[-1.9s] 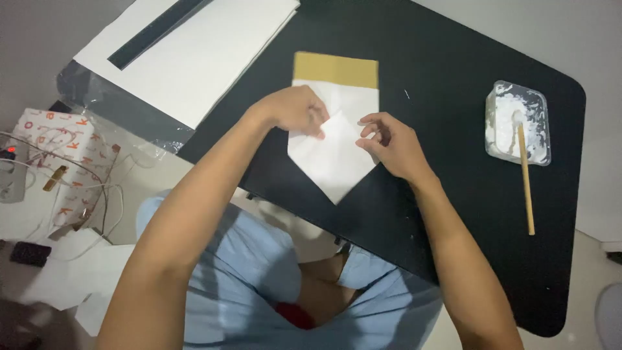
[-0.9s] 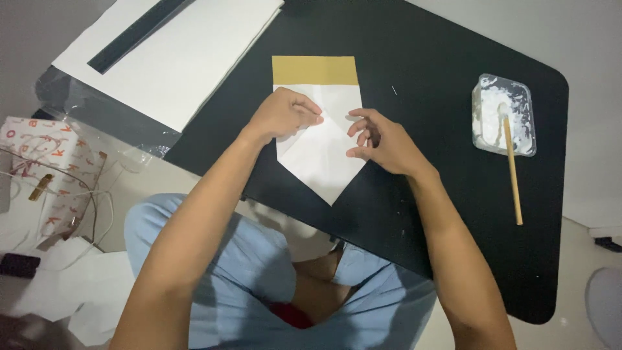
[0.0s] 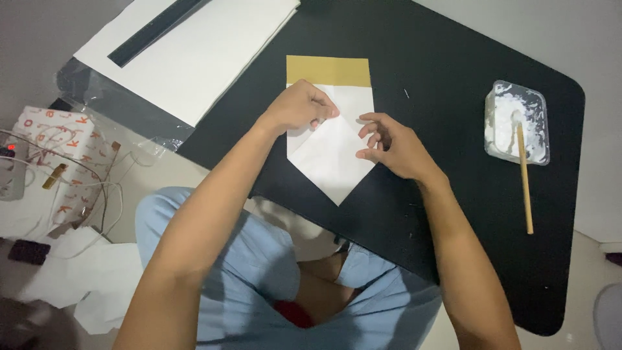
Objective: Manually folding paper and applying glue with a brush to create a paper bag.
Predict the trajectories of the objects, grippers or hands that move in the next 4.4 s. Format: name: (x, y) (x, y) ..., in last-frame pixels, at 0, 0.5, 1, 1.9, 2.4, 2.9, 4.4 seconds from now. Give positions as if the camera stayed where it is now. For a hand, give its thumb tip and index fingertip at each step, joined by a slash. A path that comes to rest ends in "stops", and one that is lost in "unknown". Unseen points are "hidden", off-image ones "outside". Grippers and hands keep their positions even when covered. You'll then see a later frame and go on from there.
left hand: (332, 113)/(334, 113) (329, 113)/(333, 110) (308, 138)/(312, 134) (314, 129)/(320, 119) (313, 128)/(320, 117) (326, 122)/(331, 108) (310, 132)/(312, 126)
right hand: (359, 156)/(361, 119) (360, 153)/(360, 128) (365, 145)/(361, 140) (366, 140)/(361, 122) (358, 142)/(353, 128) (350, 126)/(351, 120) (363, 136)/(360, 132)

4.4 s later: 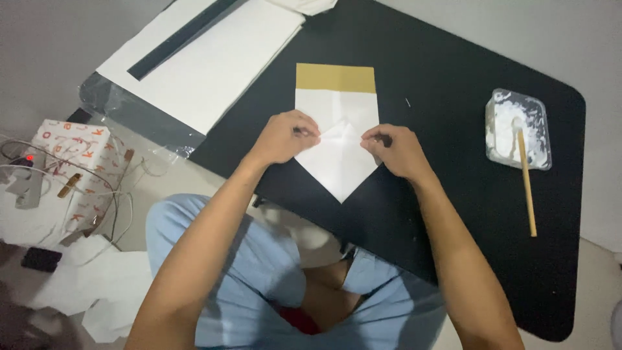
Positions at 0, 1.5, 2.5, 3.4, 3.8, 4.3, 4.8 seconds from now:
left hand: (316, 141)/(318, 135) (339, 119)/(342, 112) (341, 111)/(345, 106) (333, 106)/(339, 102) (317, 135)/(319, 135) (315, 138)/(319, 134) (325, 141)/(327, 137)

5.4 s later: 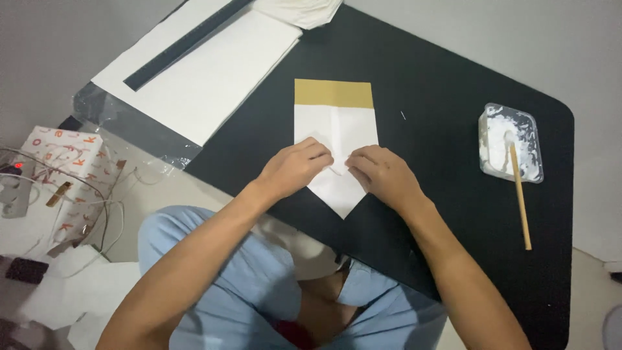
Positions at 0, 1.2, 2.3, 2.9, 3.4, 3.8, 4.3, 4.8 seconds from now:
left hand: (328, 163)/(326, 164) (330, 173)/(332, 172) (314, 175)/(336, 173) (324, 167)/(329, 165) (329, 161)/(328, 158) (323, 159)/(331, 154) stops
right hand: (354, 168)/(352, 165) (355, 176)/(351, 174) (365, 177)/(349, 178) (370, 173)/(364, 170) (365, 176)/(356, 170) (367, 176)/(349, 170) (330, 195)/(321, 183) (334, 201)/(322, 189)

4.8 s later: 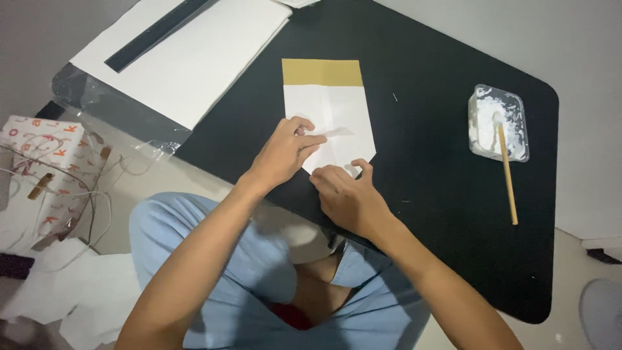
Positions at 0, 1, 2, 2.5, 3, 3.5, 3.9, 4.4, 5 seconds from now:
white paper bag with gold band: (328, 123) (334, 113) (340, 112) (338, 111) (337, 112) stops
wooden glue brush: (507, 169) (525, 153) (612, 127) (602, 127) (575, 125) (475, 154) (452, 159) (436, 148) (435, 146)
left hand: (315, 148)/(323, 142) (312, 142)/(319, 136) (314, 145)/(322, 130) (314, 144)/(321, 130) (315, 145)/(323, 130) (316, 147)/(323, 129) (315, 148)/(324, 118) stops
right hand: (327, 191)/(315, 179) (520, 159)/(511, 155) (614, 116)/(605, 121) (619, 123)/(608, 126) (620, 144)/(596, 135) (477, 155)/(479, 150) (443, 150)/(446, 154) (428, 139)/(429, 143) (430, 137)/(432, 140)

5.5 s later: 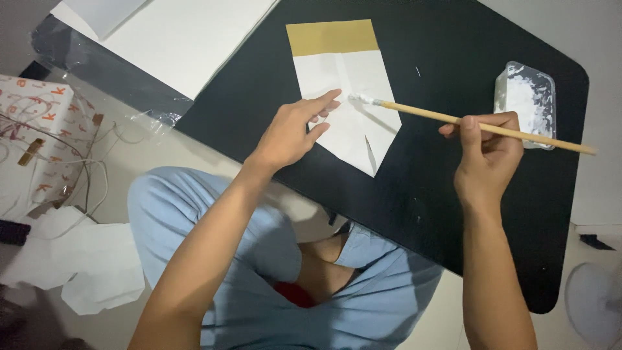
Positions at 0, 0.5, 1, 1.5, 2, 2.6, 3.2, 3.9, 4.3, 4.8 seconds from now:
wooden glue brush: (471, 124) (448, 168) (429, 173) (440, 164) (440, 162) (500, 160) (517, 149) (498, 129) (504, 121) (457, 80)
left hand: (322, 128)/(335, 91) (322, 128)/(335, 91) (321, 125)/(336, 88) (321, 124)/(335, 87) (320, 126)/(337, 87) (318, 132)/(337, 93) (307, 124)/(335, 97) (312, 126)/(338, 100) stops
right hand: (467, 112)/(476, 118) (437, 165)/(437, 157) (423, 166)/(414, 162) (435, 159)/(426, 153) (436, 155)/(427, 150) (488, 156)/(489, 147) (500, 145)/(504, 139) (477, 125)/(477, 117) (501, 116)/(496, 116) (469, 69)/(459, 73)

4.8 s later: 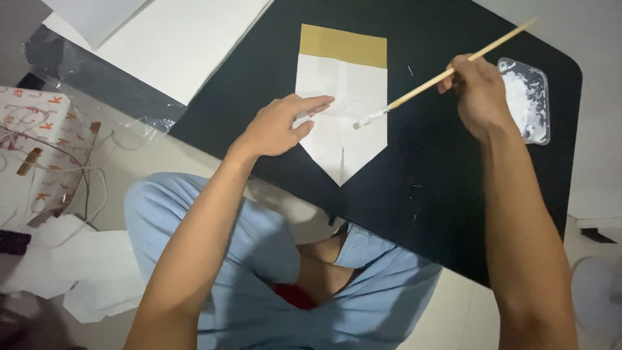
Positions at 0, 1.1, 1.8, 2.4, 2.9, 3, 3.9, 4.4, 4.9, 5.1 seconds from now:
wooden glue brush: (447, 73) (491, 64) (487, 62) (489, 63) (486, 66) (486, 61) (480, 53) (519, 79) (544, 157) (528, 161)
right hand: (459, 61)/(449, 66) (486, 57)/(473, 66) (479, 57)/(467, 64) (478, 60)/(469, 64) (475, 62)/(466, 68) (476, 58)/(468, 63) (473, 51)/(461, 52) (548, 64)/(533, 70) (541, 162)/(540, 145) (522, 161)/(525, 144)

